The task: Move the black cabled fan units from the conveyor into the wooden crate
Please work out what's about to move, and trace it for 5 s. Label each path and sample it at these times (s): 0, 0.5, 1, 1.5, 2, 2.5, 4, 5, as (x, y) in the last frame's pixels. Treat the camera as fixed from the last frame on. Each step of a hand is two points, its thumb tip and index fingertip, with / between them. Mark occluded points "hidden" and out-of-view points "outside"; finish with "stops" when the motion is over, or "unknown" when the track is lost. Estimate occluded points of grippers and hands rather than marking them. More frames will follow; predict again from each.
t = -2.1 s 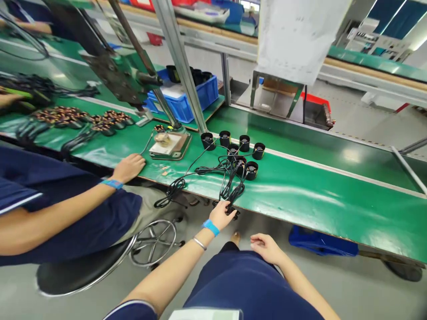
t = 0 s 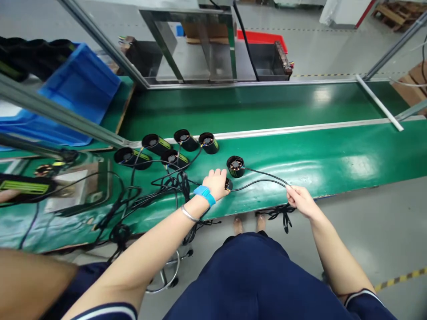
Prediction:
black cabled fan unit: (226, 185) (233, 183) (233, 184) (233, 181) (236, 185) (270, 192) hidden hidden
black cabled fan unit: (236, 166) (239, 165) (236, 164) (235, 164) (235, 167) (272, 168) hidden hidden
left hand: (227, 190)/(224, 175) (234, 183)/(233, 170) (230, 192)/(232, 176) (233, 189)/(231, 175) (234, 192)/(232, 179) (260, 196)/(263, 183) unknown
right hand: (286, 187)/(290, 199) (287, 187)/(289, 198) (283, 185)/(287, 196) (280, 186)/(285, 197) (280, 193)/(281, 201) (334, 235)/(320, 242) unknown

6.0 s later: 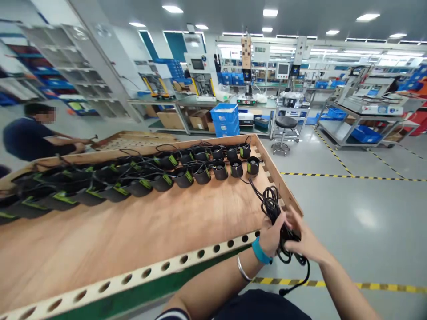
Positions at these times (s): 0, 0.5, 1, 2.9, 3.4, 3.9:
black cabled fan unit: (253, 165) (249, 170) (236, 163) (251, 164) (252, 165) (253, 161)
right hand: (283, 232)/(285, 205) (270, 200)/(270, 194) (261, 179)/(253, 174) (262, 164)/(255, 161) (253, 160)/(254, 163) unknown

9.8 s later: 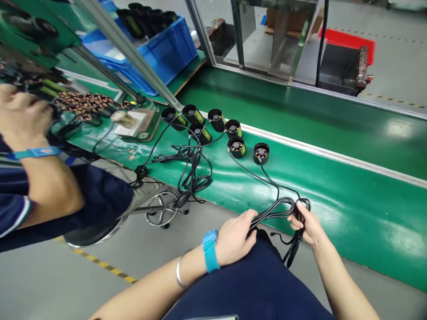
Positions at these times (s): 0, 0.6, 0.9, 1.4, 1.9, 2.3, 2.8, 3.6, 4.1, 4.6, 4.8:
black cabled fan unit: (237, 148) (241, 146) (252, 146) (257, 169) (250, 169) (244, 168) (234, 184) (230, 187) stops
black cabled fan unit: (261, 154) (261, 154) (261, 154) (261, 154) (261, 154) (261, 154) (261, 154) (262, 156) (265, 161) (264, 164) (265, 165)
left hand: (253, 232)/(257, 221) (237, 165)/(243, 141) (245, 156)/(257, 141) (245, 179)/(257, 158) (244, 175)/(253, 167) (243, 174)/(252, 164) (234, 192)/(243, 177) (268, 155)/(269, 151) (269, 160)/(272, 157) (268, 163)/(273, 160) (269, 163)/(273, 160)
right hand: (297, 202)/(293, 214) (304, 199)/(311, 202) (297, 195)/(306, 196) (293, 209)/(319, 198) (291, 209)/(307, 201) (286, 207)/(300, 199) (284, 206)/(298, 197) (283, 203)/(302, 194) (259, 174)/(274, 162) (264, 176)/(273, 167) (261, 179)/(274, 168)

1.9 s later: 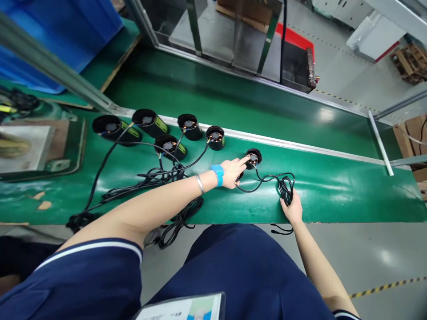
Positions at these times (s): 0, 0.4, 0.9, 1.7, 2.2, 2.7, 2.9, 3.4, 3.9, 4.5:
black cabled fan unit: (238, 174) (237, 175) (236, 195) (242, 196) stops
black cabled fan unit: (253, 159) (253, 159) (253, 159) (255, 161) (261, 167) (261, 170) (262, 170) (263, 172) (264, 175) (267, 178)
left hand: (237, 183)/(243, 172) (236, 182)/(241, 169) (232, 202)/(236, 185) (262, 160)/(257, 154) (265, 165)/(264, 160) (264, 168)/(264, 163) (265, 168)/(264, 163) (268, 171)/(267, 165) (271, 171)/(267, 167) (274, 174)/(270, 170)
right hand: (282, 199)/(292, 189) (278, 200)/(287, 189) (277, 199)/(285, 187) (278, 198)/(290, 185) (260, 181)/(268, 166) (265, 182)/(267, 170) (263, 185)/(268, 170) (273, 176)/(267, 174) (275, 171)/(264, 171) (276, 185)/(270, 175)

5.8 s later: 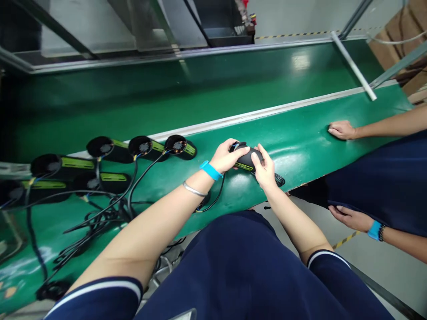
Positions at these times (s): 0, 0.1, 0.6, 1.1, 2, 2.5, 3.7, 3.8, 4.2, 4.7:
black cabled fan unit: (246, 158) (250, 156) (257, 155) (263, 155) (260, 155) (231, 151) (196, 168) (197, 168) (193, 167) (190, 169)
left hand: (250, 149)/(242, 148) (255, 149)/(246, 147) (256, 145)/(250, 146) (261, 144)/(256, 147) (258, 143)/(254, 147) (237, 156)/(232, 140) (201, 174)/(195, 175) (199, 180)/(196, 173) (187, 193)/(189, 192) (188, 191)/(192, 188)
right hand: (254, 154)/(256, 144) (266, 147)/(260, 143) (279, 148)/(266, 143) (285, 152)/(274, 145) (275, 156)/(271, 149) (269, 168)/(272, 158) (260, 177)/(263, 164) stops

